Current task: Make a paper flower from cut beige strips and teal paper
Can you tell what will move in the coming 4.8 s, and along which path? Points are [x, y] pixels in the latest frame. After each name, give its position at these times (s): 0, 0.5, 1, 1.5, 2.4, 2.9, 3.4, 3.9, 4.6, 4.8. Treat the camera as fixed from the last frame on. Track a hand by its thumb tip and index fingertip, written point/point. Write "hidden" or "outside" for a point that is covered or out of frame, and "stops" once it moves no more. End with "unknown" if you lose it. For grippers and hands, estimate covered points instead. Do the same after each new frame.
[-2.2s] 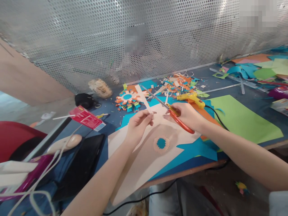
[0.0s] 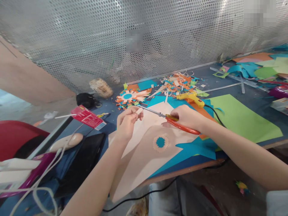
orange-handled scissors: [166, 116] [170, 108] [167, 111] [167, 111] [175, 100] [178, 97] [179, 99] [177, 100] [172, 105] [171, 105]
small beige paper sheet: [152, 113] [152, 113] [152, 113] [151, 114] [149, 100] [149, 102] [146, 101] [142, 100] [134, 96] [134, 96]
left hand: [137, 115]/[137, 119] [157, 123]/[157, 113] [156, 128]/[160, 126] [149, 117]/[145, 107] [155, 117]/[150, 109] [149, 117]/[148, 121] [150, 119]/[151, 117] [147, 113]/[148, 121] [140, 109]/[142, 112] [139, 109]/[142, 114]
right hand: [161, 126]/[179, 125] [164, 115]/[179, 118] [164, 117]/[177, 120] [162, 118]/[177, 120] [166, 108]/[173, 107] [166, 109]/[170, 103] [166, 110]/[172, 101] [165, 110]/[171, 104] [164, 113]/[173, 114] [164, 113]/[174, 114]

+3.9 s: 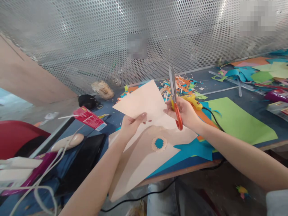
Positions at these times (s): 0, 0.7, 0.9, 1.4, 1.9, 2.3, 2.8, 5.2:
orange-handled scissors: [175, 102] [170, 107] stops
small beige paper sheet: [142, 103] [133, 98] [133, 98] [133, 98] [134, 98] [131, 99] [132, 98] [138, 100]
left hand: [147, 114]/[147, 122] [139, 111]/[141, 114] [139, 111]/[141, 115] [139, 112]/[142, 115] [140, 112]/[141, 113] [140, 111]/[141, 115] [140, 112]/[142, 119] [143, 114]/[144, 120]
right hand: [163, 112]/[169, 106] [163, 115]/[172, 116] [163, 115]/[172, 116] [162, 115]/[171, 117] [163, 114]/[168, 116] [163, 116]/[171, 118] stops

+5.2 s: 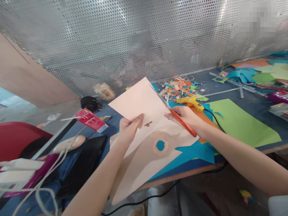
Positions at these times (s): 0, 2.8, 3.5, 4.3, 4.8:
orange-handled scissors: [171, 110] [172, 109] [173, 108] [160, 88] [170, 102]
small beige paper sheet: [140, 102] [146, 110] [149, 111] [130, 101] [128, 98]
left hand: [144, 115]/[145, 122] [149, 122]/[144, 131] [152, 124]/[148, 131] [135, 108]/[138, 112] [135, 108]/[137, 111]
right hand: [164, 116]/[173, 120] [165, 114]/[175, 120] [165, 112]/[176, 119] [153, 88]/[156, 89] [160, 101]/[170, 115]

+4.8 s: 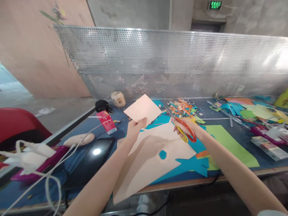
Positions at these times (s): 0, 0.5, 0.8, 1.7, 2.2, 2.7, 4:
orange-handled scissors: [176, 120] [177, 131] [178, 134] stops
left hand: [147, 119]/[146, 122] [148, 119]/[147, 122] [147, 119]/[142, 129] [151, 122]/[148, 134] stops
right hand: [169, 118]/[174, 130] [172, 135]/[181, 139] [172, 138]/[181, 142] stops

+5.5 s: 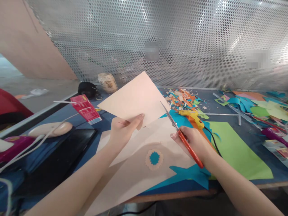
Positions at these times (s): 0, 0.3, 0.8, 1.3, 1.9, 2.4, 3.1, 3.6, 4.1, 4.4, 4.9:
small beige paper sheet: [137, 100] [137, 101] [134, 104] [132, 105] [136, 108] [138, 109] [146, 111] [147, 112] [150, 114] [152, 117] [152, 116]
left hand: [143, 116]/[137, 131] [143, 116]/[136, 130] [143, 117]/[137, 130] [143, 116]/[136, 129] [146, 117]/[137, 131] [147, 118]/[139, 131] [150, 122]/[142, 134] [151, 123]/[142, 136] [151, 125]/[143, 137] [153, 128]/[143, 137] [153, 129]/[150, 134]

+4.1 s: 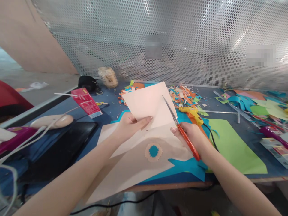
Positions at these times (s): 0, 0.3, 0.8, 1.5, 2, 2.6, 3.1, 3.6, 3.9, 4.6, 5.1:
orange-handled scissors: [178, 125] [179, 125] [178, 126] [178, 125] [180, 124] [182, 122] [184, 120] [183, 120] [183, 119] [182, 120] [178, 123]
small beige paper sheet: [150, 106] [152, 109] [152, 109] [155, 115] [157, 118] [142, 114] [137, 106] [142, 117] [135, 117] stops
beige paper strip: hidden hidden hidden hidden hidden hidden hidden hidden hidden [163, 110] [157, 113]
left hand: [151, 119]/[143, 131] [153, 123]/[143, 131] [153, 123]/[150, 129] [158, 128]/[156, 129] [157, 131]/[158, 129] [135, 115]/[129, 120] [141, 113]/[134, 92] [137, 117]/[142, 109] [160, 129]/[166, 122] [159, 116]/[159, 109] [161, 115]/[158, 118]

